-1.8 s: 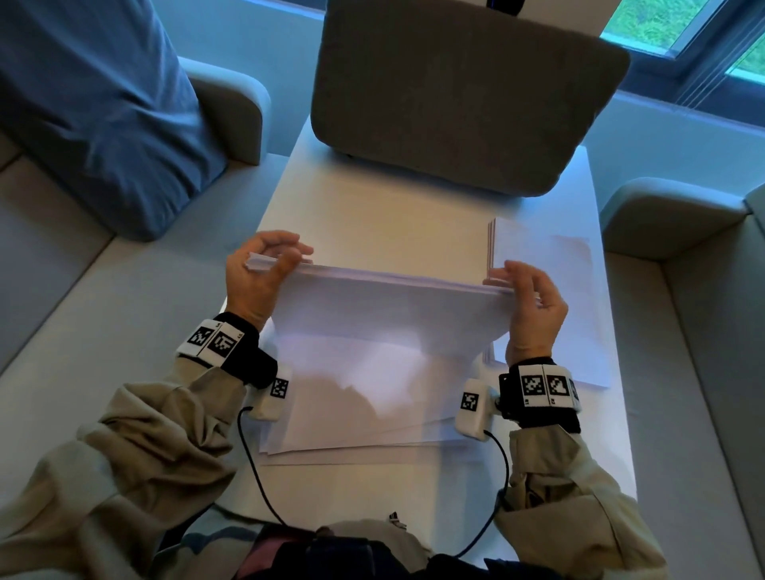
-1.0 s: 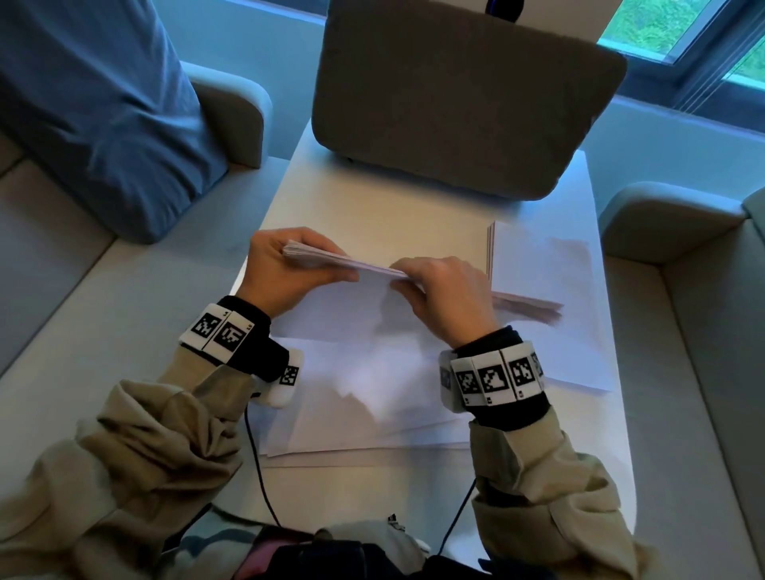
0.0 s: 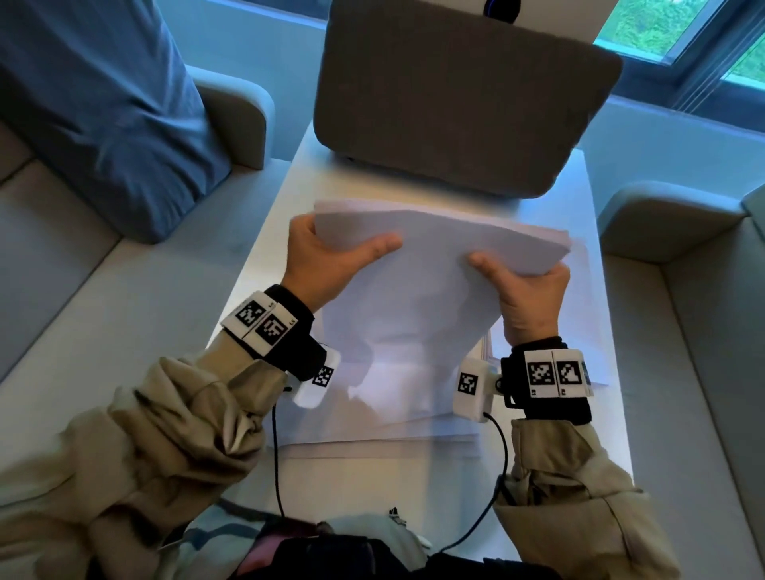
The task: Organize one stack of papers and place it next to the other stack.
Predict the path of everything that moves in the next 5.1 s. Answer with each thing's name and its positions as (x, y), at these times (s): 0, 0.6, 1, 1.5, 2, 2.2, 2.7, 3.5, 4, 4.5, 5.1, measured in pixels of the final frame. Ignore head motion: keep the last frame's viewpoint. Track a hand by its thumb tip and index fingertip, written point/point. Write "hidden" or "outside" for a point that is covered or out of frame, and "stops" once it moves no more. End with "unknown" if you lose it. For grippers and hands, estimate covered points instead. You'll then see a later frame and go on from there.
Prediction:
bundle of white paper sheets: (418, 293) (422, 278) (412, 254) (427, 262) (507, 286) (547, 292) (561, 295) (547, 296) (551, 298) (547, 297) (539, 298)
left hand: (397, 235)/(371, 221) (387, 291)/(372, 271) (374, 253)/(363, 249) (380, 292)/(369, 290) (451, 301)/(435, 291) (488, 314)/(481, 311) (507, 321)/(501, 331) (493, 316)/(490, 322) (496, 316)/(495, 322) (493, 288)/(502, 288) (511, 243)/(486, 253)
right hand: (469, 255)/(491, 247) (445, 290)/(469, 275) (436, 320)/(441, 322) (470, 302)/(472, 306) (567, 320)/(564, 341) (604, 325)/(600, 344) (612, 322)/(608, 338) (611, 336)/(605, 333) (603, 334)/(608, 327) (610, 317)/(616, 311) (588, 272)/(597, 281)

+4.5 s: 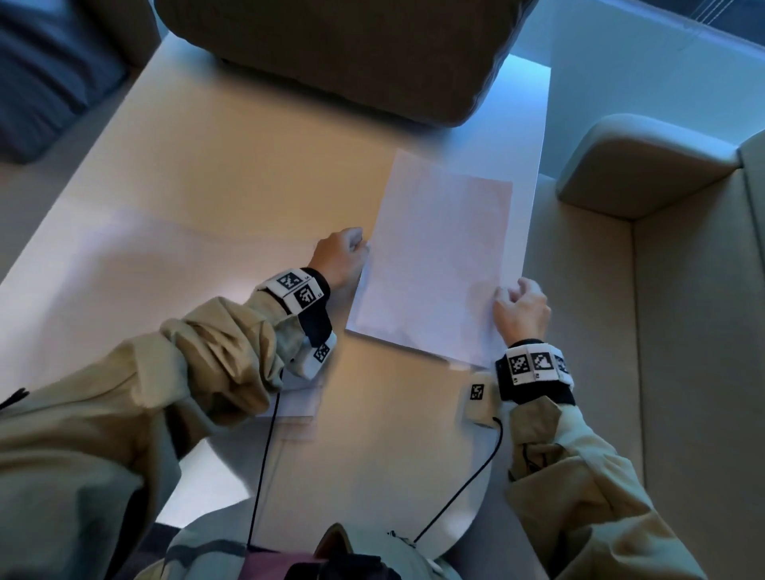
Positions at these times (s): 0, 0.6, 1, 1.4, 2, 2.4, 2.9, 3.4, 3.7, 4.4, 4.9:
bundle of white paper sheets: (155, 293) (155, 293) (155, 293) (155, 293) (155, 293) (176, 325) (152, 325) (148, 328) (145, 325) (96, 262) (79, 291)
left hand: (366, 242)/(374, 244) (404, 185)/(382, 196) (398, 179)/(392, 200) (363, 222)/(369, 219) (138, 308)/(140, 282) (122, 329)/(50, 291) (115, 328)/(61, 288) (117, 328)/(64, 289) (115, 328)/(62, 288) (7, 251)/outside outside
right hand: (507, 287)/(521, 280) (503, 228)/(508, 241) (506, 227)/(509, 236) (493, 238)/(498, 229) (305, 327)/(310, 320) (275, 329)/(323, 313) (256, 334)/(292, 285) (261, 338)/(279, 284) (263, 325)/(258, 320) (251, 287)/(277, 263) (205, 298)/(284, 271)

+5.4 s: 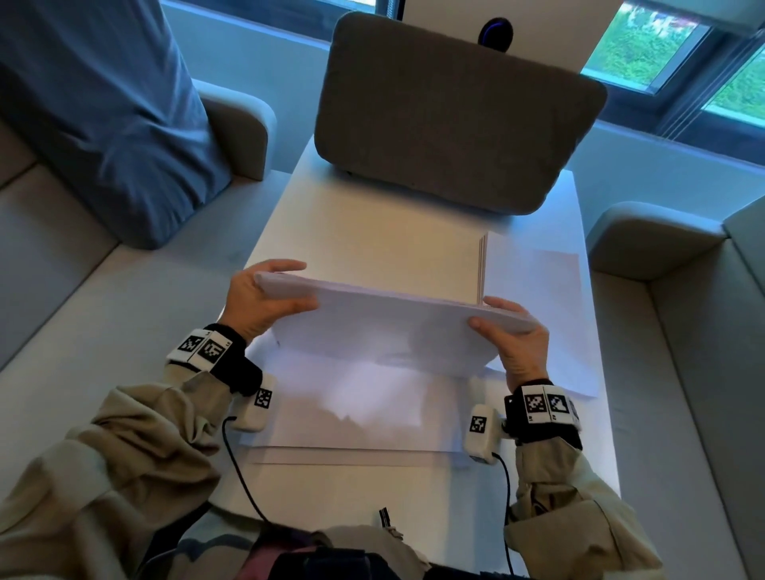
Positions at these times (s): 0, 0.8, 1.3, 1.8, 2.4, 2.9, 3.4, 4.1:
bundle of white paper sheets: (388, 328) (404, 277) (415, 272) (403, 290) (403, 287) (408, 277) (409, 295) (468, 249)
left hand: (318, 304)/(309, 269) (320, 266)/(293, 265) (378, 236)/(355, 214) (370, 226)/(351, 213) (362, 235)/(348, 230) (362, 232)/(353, 232) (372, 305)/(361, 293) (421, 268)/(407, 258)
right hand: (465, 321)/(485, 301) (469, 277)/(472, 267) (466, 276)/(484, 263) (448, 264)/(475, 253) (445, 283)/(463, 270) (451, 283)/(464, 291) (438, 305)/(458, 301) (507, 337)/(499, 351)

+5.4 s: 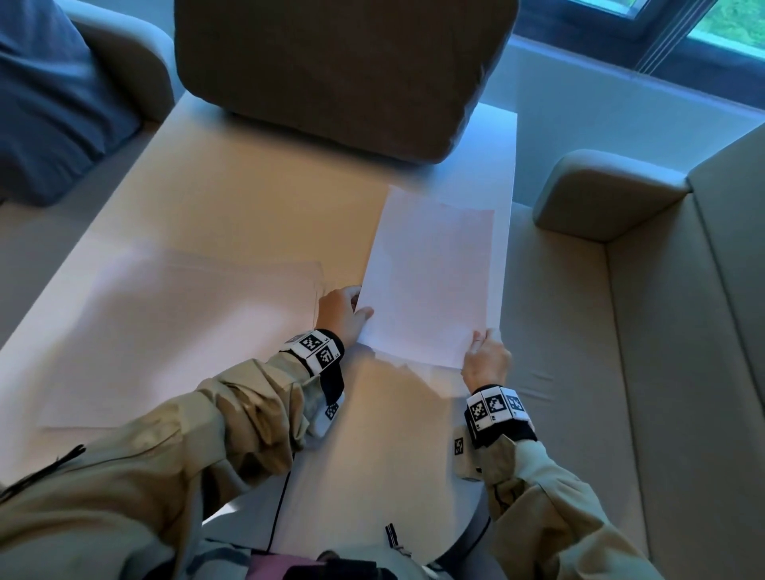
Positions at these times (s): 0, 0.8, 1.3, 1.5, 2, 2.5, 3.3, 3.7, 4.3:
bundle of white paper sheets: (191, 335) (191, 335) (191, 335) (191, 335) (191, 335) (153, 329) hidden (223, 260) (373, 401)
left hand: (372, 308)/(367, 310) (367, 291)/(363, 298) (300, 301)/(305, 276) (281, 314)/(301, 269) (275, 306)/(293, 280) (279, 316)/(289, 293) (275, 232)/(247, 209) (304, 167)/(286, 133) (373, 344)/(368, 301)
right hand: (481, 331)/(481, 339) (482, 319)/(480, 326) (448, 333)/(451, 316) (441, 335)/(446, 324) (440, 336)/(444, 325) (435, 343)/(442, 325) (349, 353)/(363, 326) (397, 274)/(408, 274) (456, 374)/(494, 331)

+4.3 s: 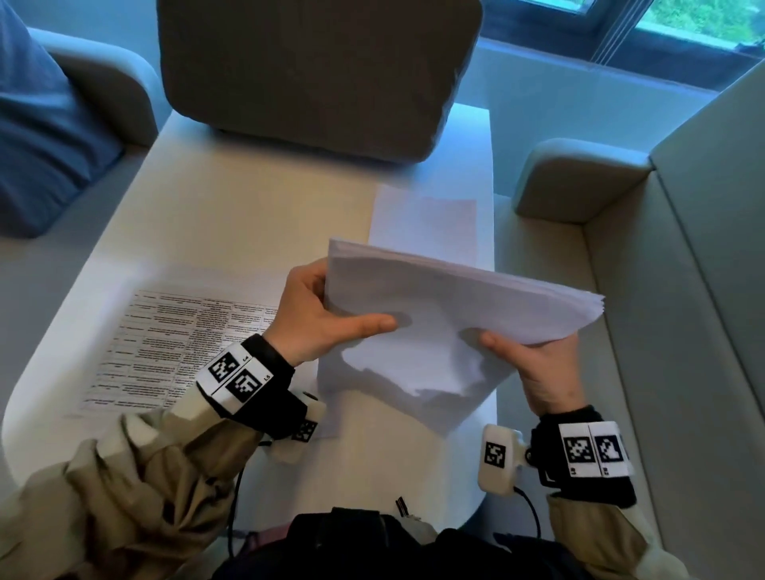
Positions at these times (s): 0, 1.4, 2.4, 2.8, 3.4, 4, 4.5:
bundle of white paper sheets: (430, 329) (508, 373) (582, 339) (530, 346) (491, 420) (491, 424) (479, 427)
left hand: (397, 317)/(387, 282) (435, 331)/(425, 291) (360, 246)/(342, 218) (339, 312)/(336, 279) (349, 339)/(327, 297) (330, 312)/(323, 298) (334, 340)/(319, 302)
right hand: (468, 342)/(498, 300) (510, 357)/(541, 338) (530, 361)/(515, 354) (528, 350)/(544, 335) (485, 376)/(504, 369) (551, 337)/(546, 326) (530, 315)/(538, 319)

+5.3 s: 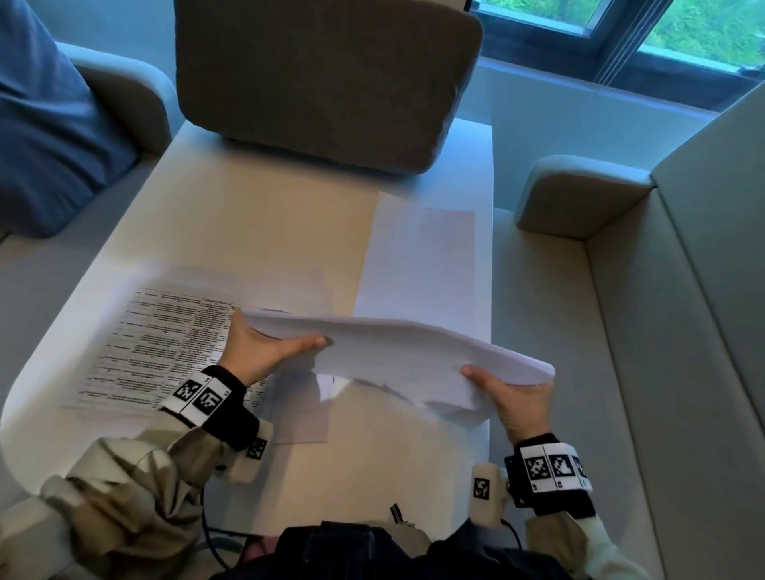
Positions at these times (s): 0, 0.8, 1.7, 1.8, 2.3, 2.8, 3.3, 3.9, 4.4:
bundle of white paper sheets: (392, 362) (375, 309) (386, 306) (395, 284) (434, 251) (478, 146) (432, 265) (430, 275) (425, 282)
left hand: (328, 343)/(318, 325) (321, 251)/(313, 225) (303, 195)/(280, 159) (312, 213)/(271, 182) (371, 273)/(367, 268) (408, 151)/(407, 126) (377, 307)/(373, 303) (368, 278)/(353, 280) (394, 226)/(370, 229)
right hand: (463, 367)/(488, 361) (477, 335)/(490, 339) (474, 311)/(466, 326) (480, 303)/(471, 319) (504, 268)/(492, 270) (545, 159)/(552, 154) (471, 315)/(474, 313) (479, 317)/(488, 333) (477, 251)/(478, 260)

